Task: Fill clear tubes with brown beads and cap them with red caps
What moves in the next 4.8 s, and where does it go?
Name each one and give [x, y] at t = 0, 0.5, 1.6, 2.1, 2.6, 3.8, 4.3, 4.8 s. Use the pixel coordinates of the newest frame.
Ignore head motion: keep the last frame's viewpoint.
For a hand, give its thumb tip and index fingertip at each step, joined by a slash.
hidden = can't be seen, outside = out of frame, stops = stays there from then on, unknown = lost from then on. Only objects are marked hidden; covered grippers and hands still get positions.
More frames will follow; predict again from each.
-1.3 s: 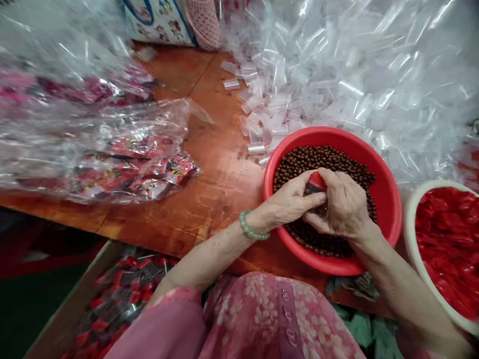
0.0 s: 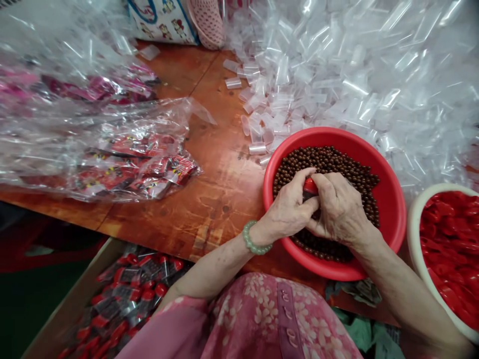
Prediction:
clear bead tube with red cap: [310, 190] [306, 196] [278, 202] hidden hidden hidden hidden hidden
clear plastic tube: hidden [342, 196] [342, 196] [343, 187] [337, 191] [345, 204] [343, 202] [338, 204]
left hand: [320, 199]/[319, 170] [309, 165]/[325, 176] [293, 169]/[293, 193] unknown
right hand: [298, 207]/[304, 175] [313, 218]/[340, 153] [315, 206]/[323, 168] [345, 194]/[348, 182] [331, 195]/[340, 188] [415, 253]/[406, 252] [417, 252]/[414, 249] unknown

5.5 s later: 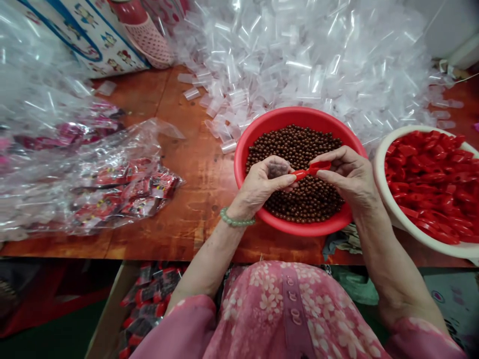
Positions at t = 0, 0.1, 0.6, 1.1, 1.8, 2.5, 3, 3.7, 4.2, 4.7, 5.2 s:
clear plastic tube: [278, 170] [278, 170] [271, 165] [271, 167] [270, 167] [283, 176] [281, 180] [283, 181] [276, 175] [275, 175] [287, 186]
red cap: [318, 168] [319, 166] [293, 163] [291, 166] [296, 165] [300, 160] [279, 170] [289, 173] [279, 167] [279, 167] [292, 178]
left hand: [301, 178]/[288, 170] [302, 178]/[292, 170] [296, 166]/[286, 163] [295, 167]/[286, 163] [295, 168]/[288, 166] [300, 181]/[293, 182] [294, 187]/[288, 190] [303, 189]/[287, 194] [302, 180]/[282, 190] [297, 179]/[288, 190] [317, 191]/[302, 197]
right hand: [314, 173]/[321, 161] [313, 171]/[320, 161] [295, 167]/[296, 161] [286, 175]/[288, 165] [291, 175]/[290, 159] [294, 170]/[289, 149] [286, 178]/[263, 158] [288, 179]/[281, 170] [272, 201]/[270, 153] [272, 192]/[269, 153] [281, 201]/[279, 164]

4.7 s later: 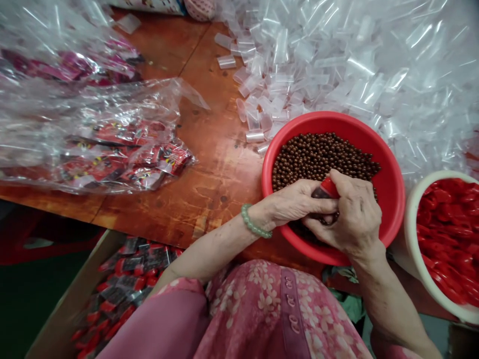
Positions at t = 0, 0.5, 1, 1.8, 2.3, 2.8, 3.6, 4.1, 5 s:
clear plastic tube: [321, 194] [334, 213] [342, 218] [189, 254] [123, 269] hidden hidden hidden hidden
red cap: [329, 186] [342, 205] [352, 212] [349, 226] [123, 258] hidden hidden hidden hidden
left hand: [360, 214]/[329, 215] [384, 237]/[345, 229] [361, 230]/[352, 230] [331, 222]/[343, 222] [134, 256]/[125, 257] [247, 134]/[229, 107] [282, 133]/[264, 86] [320, 178]/[344, 144] [310, 179]/[304, 185]
right hand: [304, 207]/[326, 169] [312, 222]/[335, 186] [369, 205]/[341, 183] [366, 233]/[337, 193] [361, 192]/[352, 183] [345, 191]/[340, 183] [349, 185]/[340, 176] [334, 173]/[331, 154] [341, 184]/[332, 190]

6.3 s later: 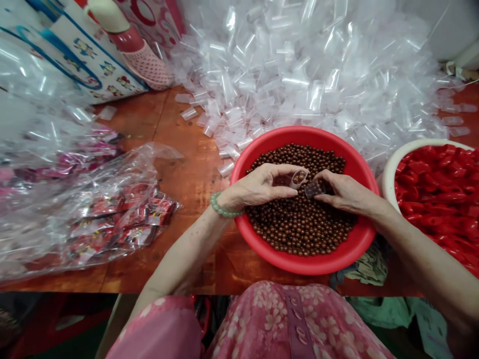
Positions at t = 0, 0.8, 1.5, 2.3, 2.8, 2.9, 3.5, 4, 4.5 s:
clear plastic tube: [299, 178] [291, 177] [290, 189] [285, 189] [282, 185] [281, 183] stops
left hand: [302, 198]/[312, 175] [297, 196]/[305, 174] [299, 217]/[300, 196] [294, 214]/[294, 199] [292, 210]/[294, 192] [291, 210]/[294, 189] [289, 209]/[292, 188] [292, 202]/[293, 186] [296, 198]/[294, 186]
right hand: [317, 196]/[313, 186] [327, 180]/[319, 166] [296, 200]/[290, 179] [289, 203]/[299, 187] [290, 190]/[291, 183] [290, 187]/[293, 182] [288, 185]/[281, 178] [304, 212]/[296, 195] [290, 205]/[289, 188]

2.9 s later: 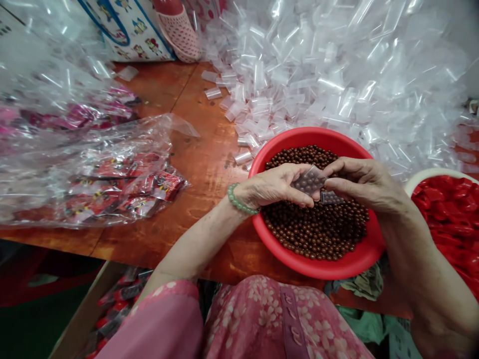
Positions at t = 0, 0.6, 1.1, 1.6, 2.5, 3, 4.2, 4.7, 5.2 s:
clear plastic tube: [309, 181] [307, 180] [306, 183] [308, 180] [304, 175] [301, 172] [321, 201] [320, 194] [314, 193]
red cap: hidden hidden hidden hidden hidden hidden [453, 194] [330, 170] [320, 178]
left hand: [317, 209]/[321, 189] [318, 207]/[321, 187] [324, 200]/[323, 186] [331, 197]/[323, 186] [330, 189]/[317, 179] [323, 187]/[318, 174] [309, 160]/[344, 195] [331, 209]/[335, 192] [338, 205]/[329, 195]
right hand: [321, 186]/[319, 182] [321, 183]/[311, 175] [330, 213]/[323, 195] [318, 204]/[320, 187] [320, 187]/[313, 177] [367, 195]/[358, 181] [449, 199]/[443, 186] [330, 173]/[326, 162] [323, 179]/[317, 173]

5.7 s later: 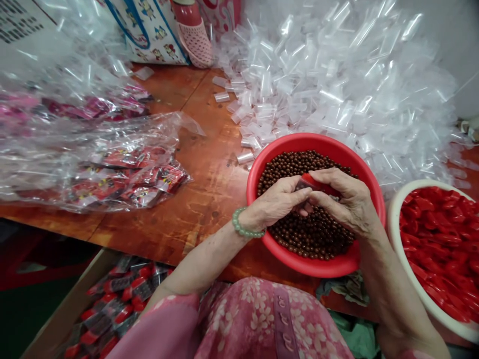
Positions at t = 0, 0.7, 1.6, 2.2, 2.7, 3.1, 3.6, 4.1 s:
clear plastic tube: [303, 187] [309, 189] [303, 184] [301, 183] [163, 253] hidden hidden hidden
clear plastic tube: [329, 200] [329, 200] hidden hidden [329, 201] [328, 199] [328, 199] [311, 195]
red cap: [309, 179] [321, 183] [308, 177] [305, 175] [160, 243] hidden hidden hidden
left hand: [326, 189]/[314, 197] [327, 191]/[323, 196] [329, 187]/[324, 195] [323, 179]/[313, 190] [172, 245]/[176, 242] unknown
right hand: [307, 195]/[303, 181] [329, 181]/[338, 164] [298, 197]/[308, 164] [291, 198]/[301, 163] [342, 200]/[335, 189] [330, 202]/[323, 192] [332, 201]/[324, 195] [327, 188]/[323, 183]

